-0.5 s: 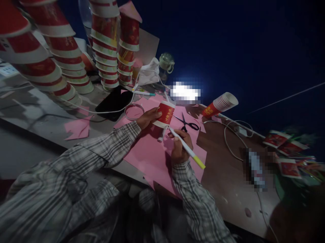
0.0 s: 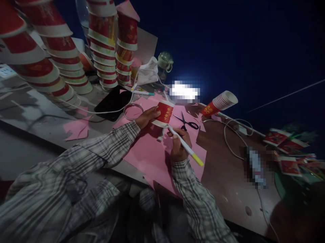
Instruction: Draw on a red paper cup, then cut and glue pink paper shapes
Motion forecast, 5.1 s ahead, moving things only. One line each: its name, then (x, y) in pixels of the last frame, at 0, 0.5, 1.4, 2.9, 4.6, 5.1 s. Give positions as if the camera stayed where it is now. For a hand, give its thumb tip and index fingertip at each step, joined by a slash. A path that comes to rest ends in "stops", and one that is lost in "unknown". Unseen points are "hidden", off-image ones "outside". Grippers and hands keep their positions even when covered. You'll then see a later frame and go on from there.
right hand: (175, 135)/(173, 130) (175, 137)/(173, 130) (173, 136)/(171, 130) (174, 137)/(171, 132) (179, 135)/(180, 122) (181, 137)/(179, 125)

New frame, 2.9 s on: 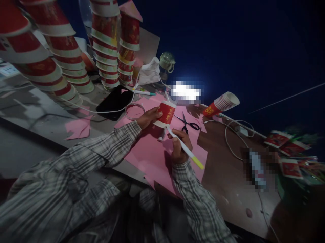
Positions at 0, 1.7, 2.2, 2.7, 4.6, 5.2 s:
right hand: (175, 138)/(172, 132) (180, 136)/(181, 123) (182, 138)/(181, 126) (174, 140)/(171, 132) stops

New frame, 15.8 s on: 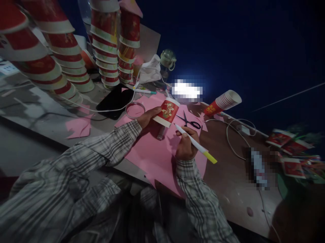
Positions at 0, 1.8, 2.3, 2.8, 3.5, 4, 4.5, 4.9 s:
white marker with yellow end: (196, 144) (193, 142) (196, 143) (194, 142) (189, 146) (183, 148) (189, 149) (185, 145)
right hand: (184, 134)/(180, 129) (183, 133)/(178, 129) (184, 133)/(181, 128) (184, 132)/(180, 128) (181, 133)/(183, 122) (174, 136)/(179, 123) (184, 137)/(182, 125) (175, 137)/(180, 126)

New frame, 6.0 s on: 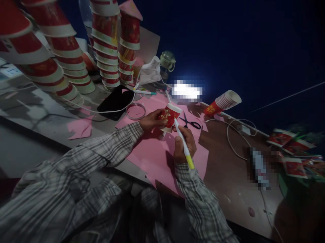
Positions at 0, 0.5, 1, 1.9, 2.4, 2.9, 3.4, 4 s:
red paper cup: (171, 117) (170, 116) (168, 115) (168, 117) (165, 112) (169, 116) stops
white marker with yellow end: (184, 144) (183, 145) (188, 147) (191, 140) (193, 146) (189, 143) stops
left hand: (170, 122)/(171, 114) (168, 121)/(168, 113) (167, 117)/(167, 111) (167, 118)/(171, 114) (162, 111)/(167, 109) (167, 118)/(170, 112) stops
right hand: (177, 137)/(178, 126) (174, 138)/(175, 128) (177, 137)/(174, 132) (184, 133)/(184, 124) (183, 135)/(177, 131) stops

